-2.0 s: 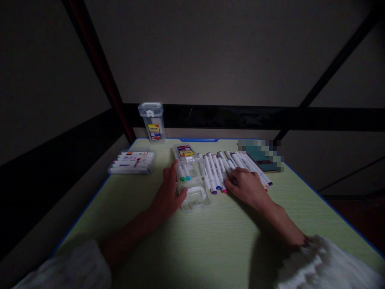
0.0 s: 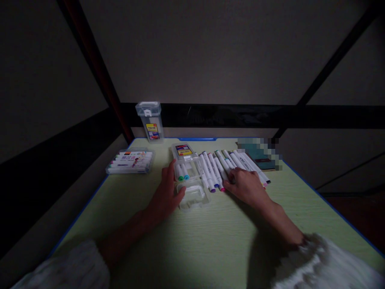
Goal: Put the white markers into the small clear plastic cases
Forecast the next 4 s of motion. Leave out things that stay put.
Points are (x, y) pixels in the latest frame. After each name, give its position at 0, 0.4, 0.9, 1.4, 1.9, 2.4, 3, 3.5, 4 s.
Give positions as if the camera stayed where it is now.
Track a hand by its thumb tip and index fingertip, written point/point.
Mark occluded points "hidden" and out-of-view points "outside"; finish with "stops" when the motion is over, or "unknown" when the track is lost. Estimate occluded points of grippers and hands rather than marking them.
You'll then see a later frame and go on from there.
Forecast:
right hand: (227, 180)/(231, 183) (227, 179)/(231, 183) (230, 176)/(232, 178) (230, 173)/(231, 173) (229, 171)/(227, 167) (229, 172)/(226, 167) (229, 173)/(225, 167) stops

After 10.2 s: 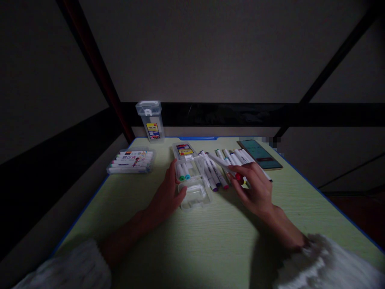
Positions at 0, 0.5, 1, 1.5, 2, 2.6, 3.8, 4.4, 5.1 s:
white marker with red cap: (223, 165) (223, 167) (223, 168) (222, 168) (220, 169) (219, 171) (217, 172) stops
right hand: (230, 176)/(226, 170) (229, 176)/(227, 172) (229, 176)/(228, 172) (227, 178)/(225, 172) (226, 179)/(222, 172) (224, 179)/(220, 172) (223, 180)/(219, 175) stops

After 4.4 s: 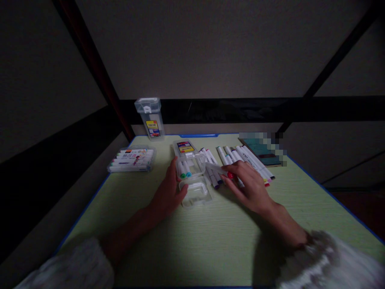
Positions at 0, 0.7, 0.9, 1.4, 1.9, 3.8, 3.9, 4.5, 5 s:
white marker with red cap: (218, 169) (217, 171) (217, 171) (218, 172) (222, 172) (227, 181) (225, 180) (214, 178) (206, 176)
right hand: (223, 177)/(220, 172) (223, 178)/(219, 175) (222, 178)/(218, 175) (223, 179)/(218, 175) (227, 180)/(225, 175) (234, 187)/(232, 185) (232, 187)/(230, 185) (220, 189)/(218, 185) (215, 188)/(209, 185)

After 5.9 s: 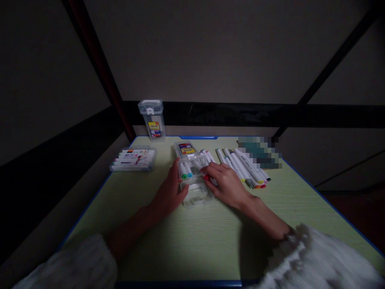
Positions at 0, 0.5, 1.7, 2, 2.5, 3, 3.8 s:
right hand: (207, 178)/(202, 178) (207, 181)/(198, 177) (208, 181)/(197, 168) stops

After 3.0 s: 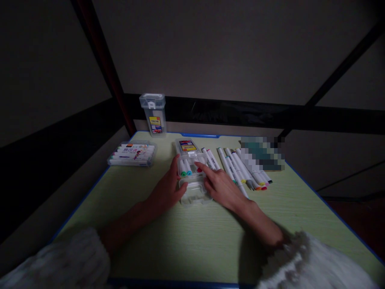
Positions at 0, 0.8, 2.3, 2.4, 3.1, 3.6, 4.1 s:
right hand: (206, 179)/(195, 163) (206, 180)/(195, 165) (201, 183)/(198, 185) (201, 183)/(200, 187) (217, 172)/(213, 174) (234, 160)/(231, 161) (241, 164)/(238, 165)

